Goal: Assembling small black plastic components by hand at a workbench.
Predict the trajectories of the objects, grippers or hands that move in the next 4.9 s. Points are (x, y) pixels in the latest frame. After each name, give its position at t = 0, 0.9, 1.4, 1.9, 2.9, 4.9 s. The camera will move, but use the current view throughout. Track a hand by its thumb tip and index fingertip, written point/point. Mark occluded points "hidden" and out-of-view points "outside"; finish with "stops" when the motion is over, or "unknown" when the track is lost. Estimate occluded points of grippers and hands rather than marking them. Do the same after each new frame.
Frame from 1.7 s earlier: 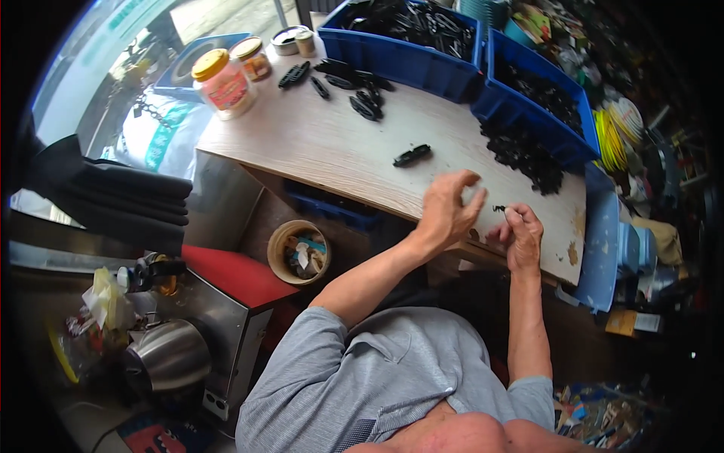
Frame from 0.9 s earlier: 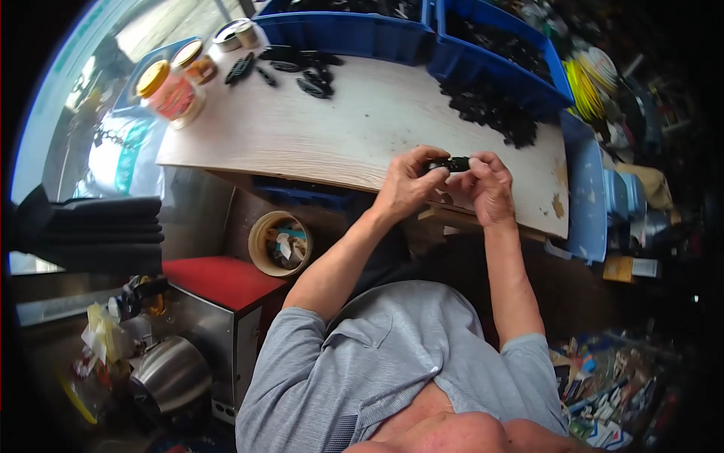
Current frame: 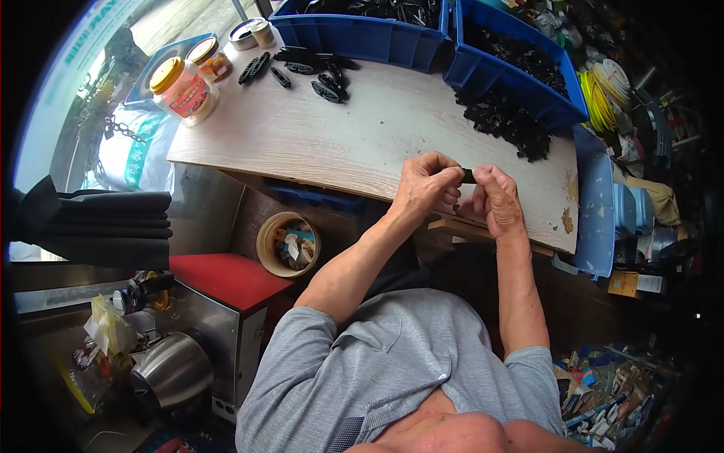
black oblong plastic housing: (326, 92) hidden hidden (419, 134) (403, 131) (483, 178)
small black plastic clip: hidden hidden hidden (530, 162) (486, 175) hidden
left hand: (460, 170)/(459, 174) (333, 107)/(339, 88) (414, 138)/(420, 124) (416, 131)/(419, 118) (471, 159)/(466, 157) (452, 163)/(455, 154)
right hand: (478, 170)/(474, 181) (575, 185)/(566, 188) (528, 158)/(531, 161) (529, 161)/(530, 165) (496, 181)/(496, 178) (500, 177)/(502, 197)

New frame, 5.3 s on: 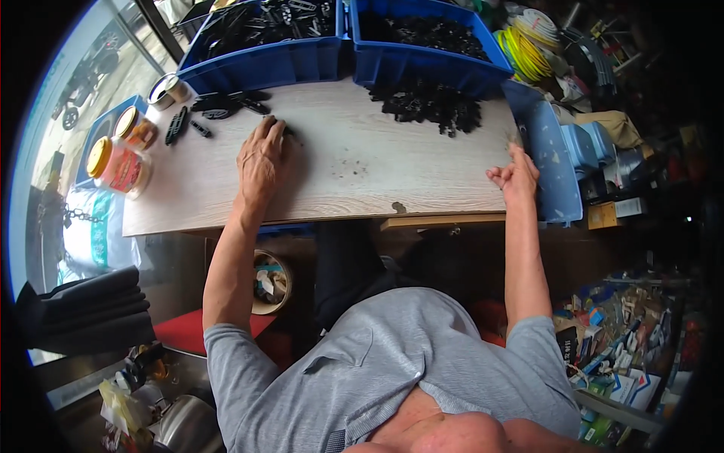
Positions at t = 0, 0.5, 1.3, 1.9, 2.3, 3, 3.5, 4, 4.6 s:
black oblong plastic housing: (286, 130) (332, 134) (324, 144) (324, 144) (327, 134) (352, 150) (394, 165) (402, 172) (411, 176)
small black plastic clip: hidden (449, 133) (418, 164) (409, 168) (410, 167) (414, 164) (418, 160) (414, 167) hidden
left hand: (284, 138)/(281, 120) (328, 159)/(335, 139) (412, 155)/(413, 159) (392, 164)/(393, 159) (324, 149)/(335, 139) (342, 149)/(344, 135) (382, 175)/(380, 162) (407, 171)/(408, 169) (405, 170)/(404, 174)
right hand: (513, 143)/(508, 150) (453, 130)/(458, 135) (421, 169)/(423, 164) (419, 171)/(422, 167) (422, 165)/(423, 164) (424, 162)/(426, 162) (427, 163)/(425, 160) (422, 167)/(422, 164) (418, 165)/(425, 182)

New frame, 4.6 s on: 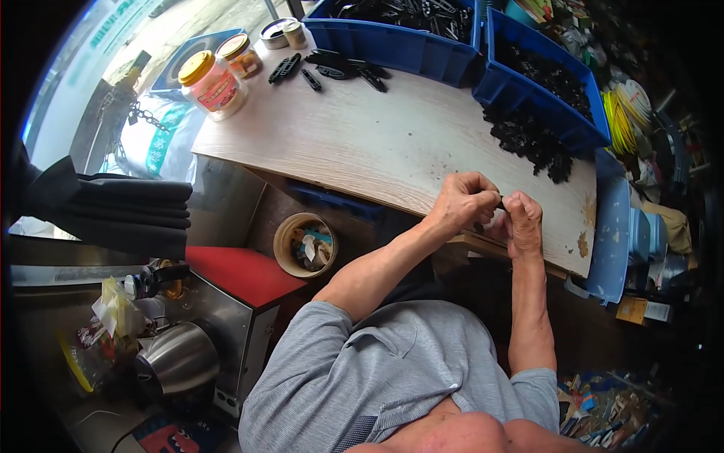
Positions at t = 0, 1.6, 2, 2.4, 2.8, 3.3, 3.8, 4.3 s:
black oblong plastic housing: (290, 67) (423, 127) (441, 148) (449, 141) (447, 137) (442, 123) (445, 131) (445, 131)
black oblong plastic housing: (279, 70) (419, 116) (406, 116) stops
small black plastic clip: hidden hidden hidden hidden (542, 179) (529, 185) (517, 186) (509, 187)
left hand: (496, 195)/(493, 198) (404, 140)/(417, 125) (423, 159)/(439, 145) (436, 151)/(445, 139) (436, 143)/(440, 124) (429, 140)/(437, 121) (515, 193)/(516, 194) (506, 189)/(506, 195)
right hand: (508, 196)/(508, 213) (585, 203)/(577, 210) (539, 172)/(540, 181) (534, 166)/(536, 174) (543, 182)/(540, 188) (533, 191)/(529, 195) (522, 198)/(514, 199) (515, 194)/(513, 189)

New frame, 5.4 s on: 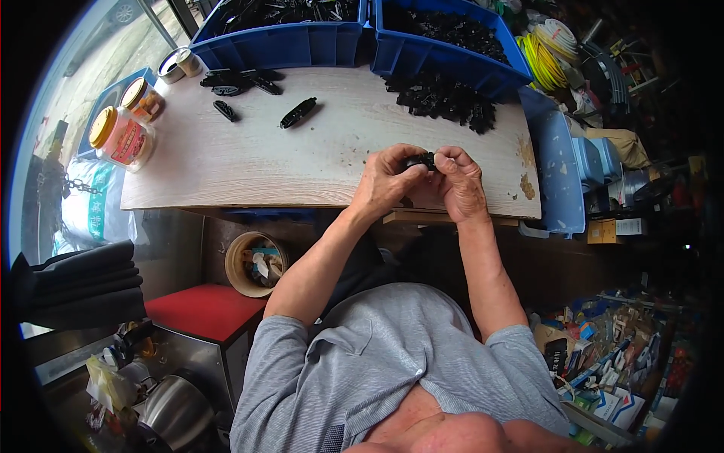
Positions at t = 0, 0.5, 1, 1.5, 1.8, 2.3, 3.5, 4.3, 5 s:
black oblong plastic housing: (419, 162) (427, 163) (431, 167) (528, 137) hidden hidden hidden hidden hidden
black oblong plastic housing: (297, 112) (297, 112) (297, 112) (324, 110) (337, 116) (342, 122) hidden (336, 123) (336, 122)
left hand: (424, 168)/(426, 156) (421, 156)/(420, 161) (419, 161)/(416, 160) (316, 123)/(317, 109) (328, 126)/(333, 109) (339, 129)/(335, 118) unknown
right hand: (441, 158)/(440, 153) (435, 156)/(433, 155) (438, 158)/(442, 175) (519, 143)/(513, 148) (487, 130)/(488, 135) (475, 125)/(476, 128) (475, 126)/(476, 130) (465, 121)/(471, 129) (471, 124)/(473, 128)

